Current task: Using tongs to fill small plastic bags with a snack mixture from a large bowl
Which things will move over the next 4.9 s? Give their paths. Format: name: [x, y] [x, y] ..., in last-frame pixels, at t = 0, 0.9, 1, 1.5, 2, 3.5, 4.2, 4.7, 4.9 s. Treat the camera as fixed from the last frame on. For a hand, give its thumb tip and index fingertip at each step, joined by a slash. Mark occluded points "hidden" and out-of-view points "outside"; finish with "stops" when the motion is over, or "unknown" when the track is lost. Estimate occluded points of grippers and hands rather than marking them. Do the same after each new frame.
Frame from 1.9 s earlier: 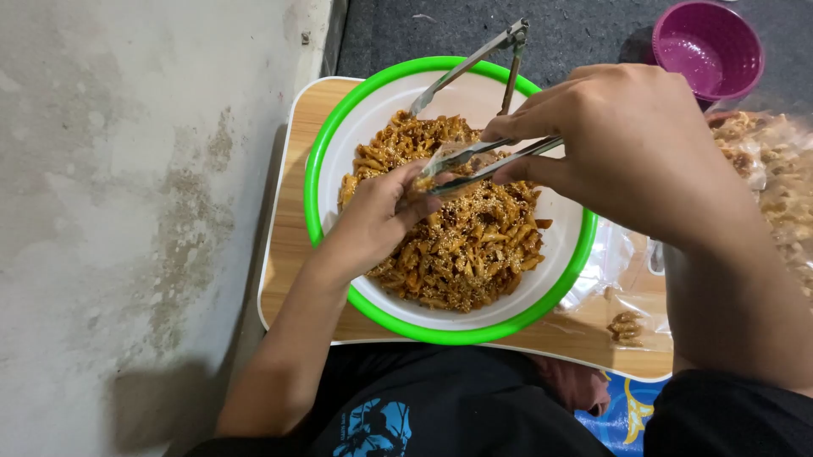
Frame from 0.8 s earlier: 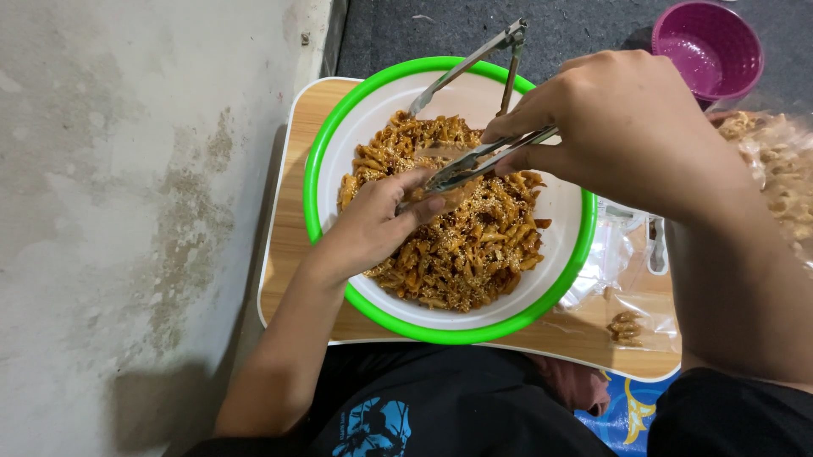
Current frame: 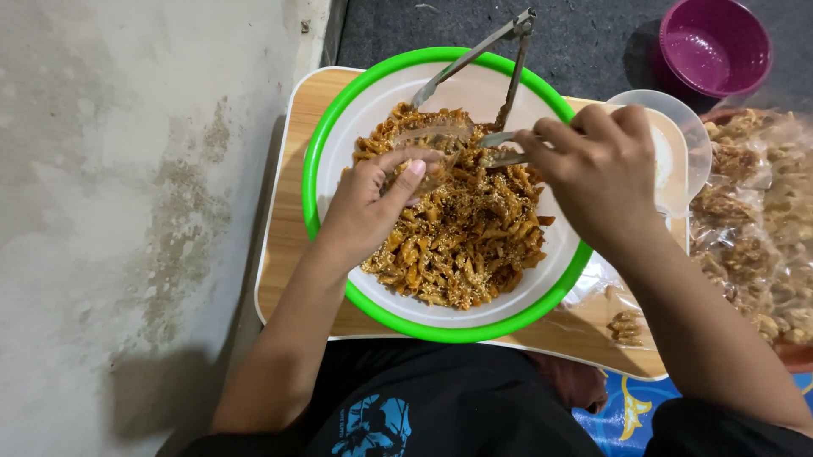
metal tongs: [518, 149] [506, 149] [506, 150] [504, 151] [505, 149] [503, 119] [504, 117] [469, 115] [471, 118]
small clear plastic bag: [426, 152] [428, 152] [428, 152] [426, 152] [411, 142] [391, 141] stops
left hand: [424, 167]/[442, 156] [418, 168]/[434, 162] [421, 167]/[437, 160] [420, 165]/[438, 161] [407, 161]/[423, 150] [394, 149]/[411, 144] [394, 151]/[409, 144] stops
right hand: [528, 136]/[522, 129] [523, 150]/[513, 148] [524, 151]/[515, 149] [522, 153]/[514, 146] [518, 155]/[521, 145] [530, 118]/[518, 116] [528, 114]/[521, 112] [499, 107]/[498, 110] [493, 113]/[508, 118]

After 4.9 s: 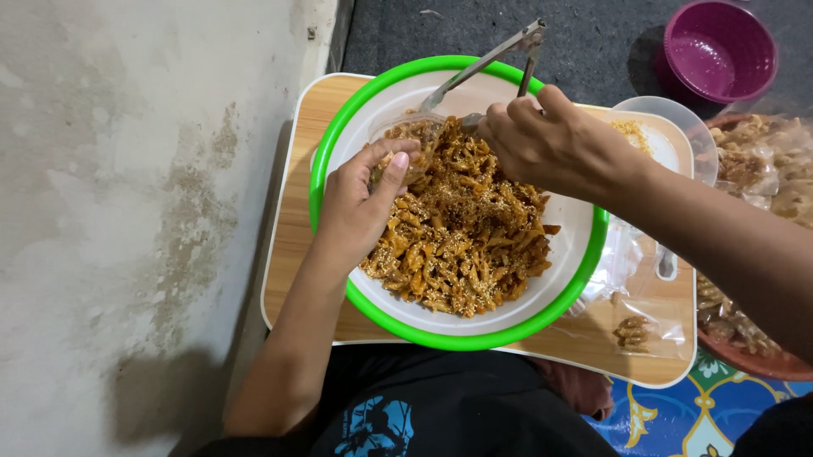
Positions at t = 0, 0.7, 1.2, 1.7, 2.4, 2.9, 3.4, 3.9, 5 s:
metal tongs: [478, 123] [506, 119] [571, 99] [511, 137] [501, 147] [580, 89] [482, 110] [480, 118] [543, 136]
small clear plastic bag: [403, 149] [403, 149] [406, 154] [417, 164] [419, 169] [413, 153] [407, 153] [408, 153] [421, 158]
left hand: [405, 160]/[419, 148] [401, 159]/[415, 153] [416, 164]/[425, 146] [417, 192]/[422, 148] [435, 189]/[440, 143] [416, 168]/[424, 146] [410, 168]/[419, 145] [412, 170]/[419, 144] [423, 183]/[419, 165]
right hand: [499, 119]/[514, 124] [539, 122]/[524, 115] [581, 101]/[594, 87] [524, 138]/[532, 123] [526, 139]/[527, 134] [581, 103]/[589, 61] [502, 105]/[494, 100] [498, 123]/[494, 121] [547, 152]/[546, 108]

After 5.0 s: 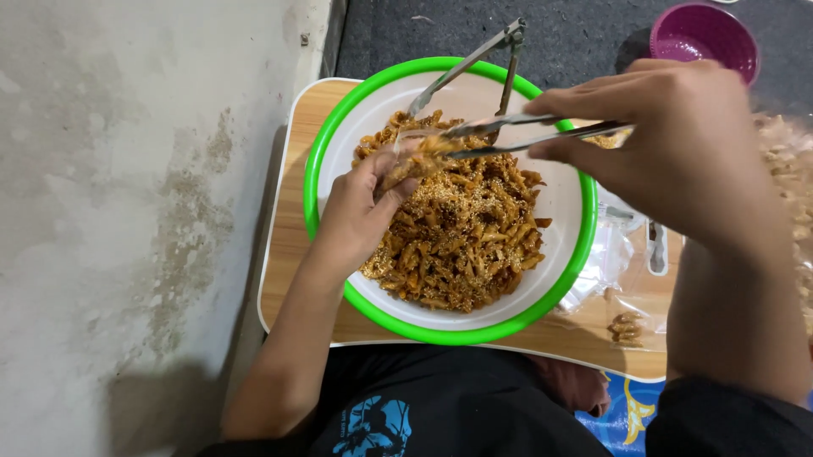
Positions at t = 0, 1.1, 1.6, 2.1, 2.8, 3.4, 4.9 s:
metal tongs: [527, 135] [492, 125] [523, 100] [555, 206] stops
small clear plastic bag: [413, 160] [425, 174] [416, 184] [408, 199] [458, 184] [504, 192] [471, 200]
left hand: [415, 185]/[411, 167] [417, 181]/[426, 156] [407, 172]/[433, 166] [403, 156]/[427, 164] [442, 166]/[458, 118] [477, 180]/[475, 138] [478, 184]/[477, 164]
right hand: [534, 151]/[531, 108] [507, 124]/[504, 98] [526, 113]/[525, 68] [548, 241]/[552, 172] [452, 237]/[473, 190] [514, 225]/[505, 184] [471, 193]/[483, 186]

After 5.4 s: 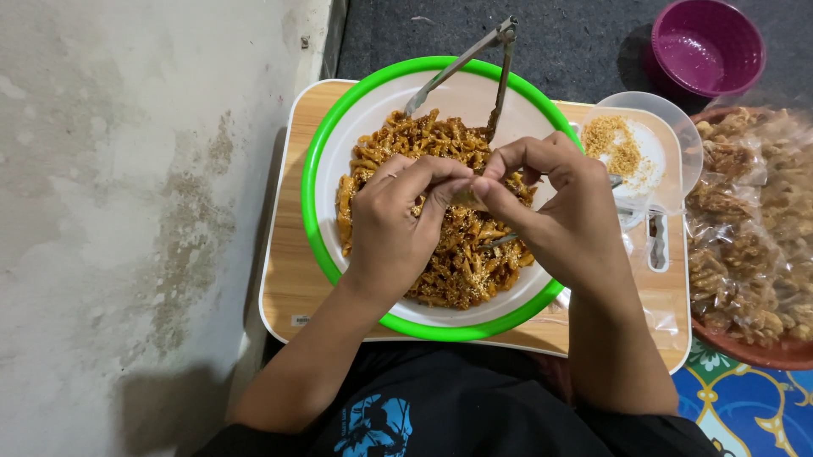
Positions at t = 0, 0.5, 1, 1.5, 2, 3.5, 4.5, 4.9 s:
small clear plastic bag: [465, 197] [456, 183] [455, 180] [464, 182] [469, 181] [485, 194] [515, 191] [525, 195]
thin adhesive backing strip: hidden [628, 188] [537, 173] hidden hidden hidden hidden hidden
left hand: [466, 184]/[465, 170] [430, 156]/[426, 157] [429, 156]/[425, 157] [436, 156]/[435, 160] [441, 158]/[439, 162] [452, 192]/[447, 198] [475, 217]/[463, 224] [480, 217]/[460, 225]
right hand: [474, 184]/[487, 192] [673, 106]/[679, 119] [580, 140]/[578, 151] [550, 173]/[534, 150] [505, 177]/[510, 183] [545, 189]/[547, 214] [579, 213]/[577, 243] [582, 224]/[588, 249]

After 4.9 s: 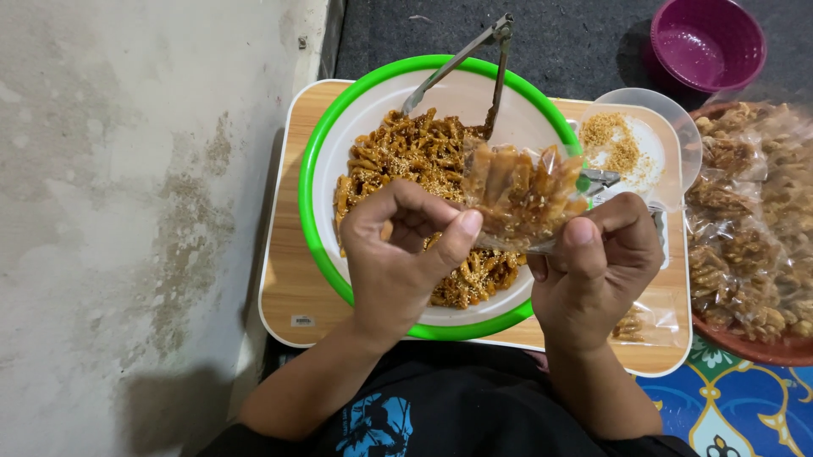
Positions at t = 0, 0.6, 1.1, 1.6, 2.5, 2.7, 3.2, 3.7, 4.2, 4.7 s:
small clear plastic bag: [521, 194] [514, 188] [469, 203] [477, 205] [789, 193] [773, 194] [767, 194] hidden hidden hidden
left hand: [475, 217]/[455, 225] [480, 221]/[475, 167] [436, 181]/[444, 149] [445, 172]/[453, 193] [386, 163]/[383, 199] [363, 171]/[389, 153] [380, 174]/[393, 160] stops
right hand: [577, 223]/[585, 248] [565, 194]/[585, 203] [501, 206]/[502, 186] [521, 175]/[513, 183] outside [812, 200]/outside outside [681, 210]/[681, 206] [653, 234]/[649, 230] [659, 242]/[665, 213]

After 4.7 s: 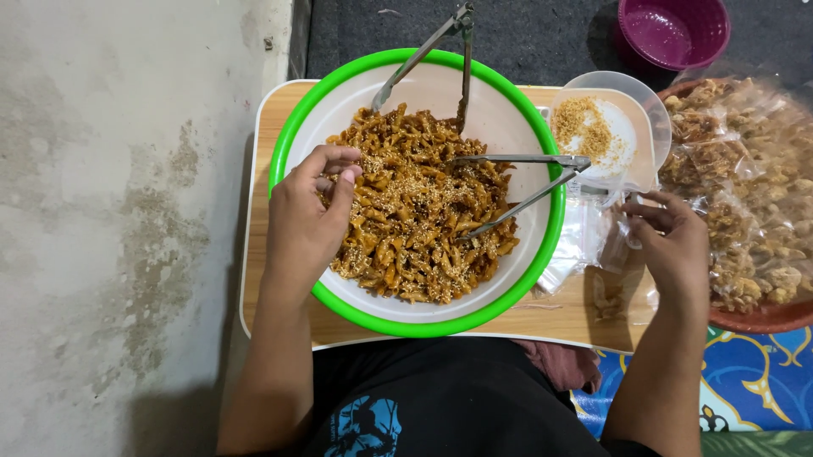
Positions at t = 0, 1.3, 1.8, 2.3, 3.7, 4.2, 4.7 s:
metal tongs: [526, 182] [526, 182] [526, 182] [526, 182] [526, 182] [504, 188] [468, 146]
small clear plastic bag: [587, 228] [567, 236] [689, 201] [445, 207] [413, 169] [384, 158] [379, 149]
left hand: [349, 174]/[362, 158] [349, 175]/[363, 160] [402, 194]/[400, 155] [414, 205]/[421, 187] [398, 184]/[401, 165] [366, 165]/[370, 153] [356, 160]/[360, 149]
right hand: [638, 222]/[642, 193] [551, 233]/[573, 216] [649, 191]/[653, 179] [466, 171]/[476, 149] [447, 190]/[421, 176] [506, 232]/[492, 156] [473, 170]/[467, 128]

